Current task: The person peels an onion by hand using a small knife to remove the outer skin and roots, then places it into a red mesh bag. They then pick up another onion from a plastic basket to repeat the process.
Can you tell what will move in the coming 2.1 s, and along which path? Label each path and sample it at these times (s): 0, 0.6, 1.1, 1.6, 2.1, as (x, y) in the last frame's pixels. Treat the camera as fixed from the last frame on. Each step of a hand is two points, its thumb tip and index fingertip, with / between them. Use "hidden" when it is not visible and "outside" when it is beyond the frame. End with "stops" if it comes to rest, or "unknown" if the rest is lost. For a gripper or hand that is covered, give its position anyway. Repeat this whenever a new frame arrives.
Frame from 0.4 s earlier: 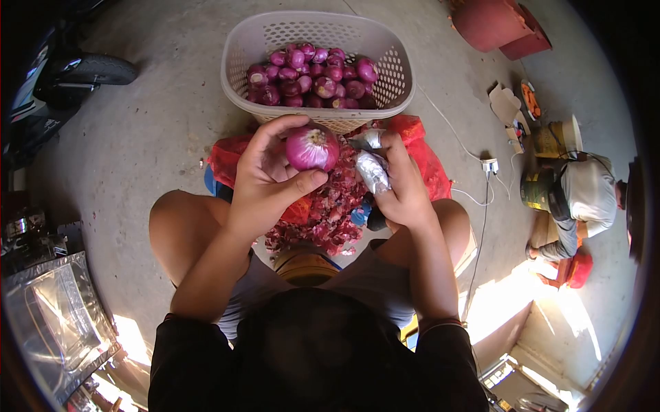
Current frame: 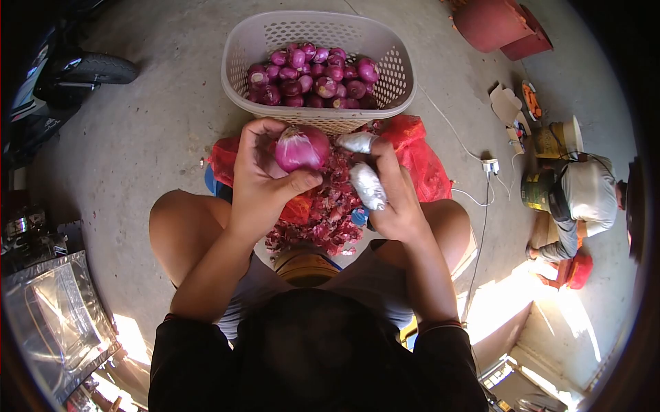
small knife with dark handle: (359, 158) (345, 177) (351, 170) stops
left hand: (319, 175)/(280, 124) (325, 180)/(290, 131) (322, 181)/(289, 136) (326, 184)/(286, 131) (331, 189)/(289, 135)
right hand: (351, 176)/(356, 144) (340, 197)/(347, 157) (338, 188)/(346, 152) (346, 193)/(352, 152) (341, 190)/(345, 154)

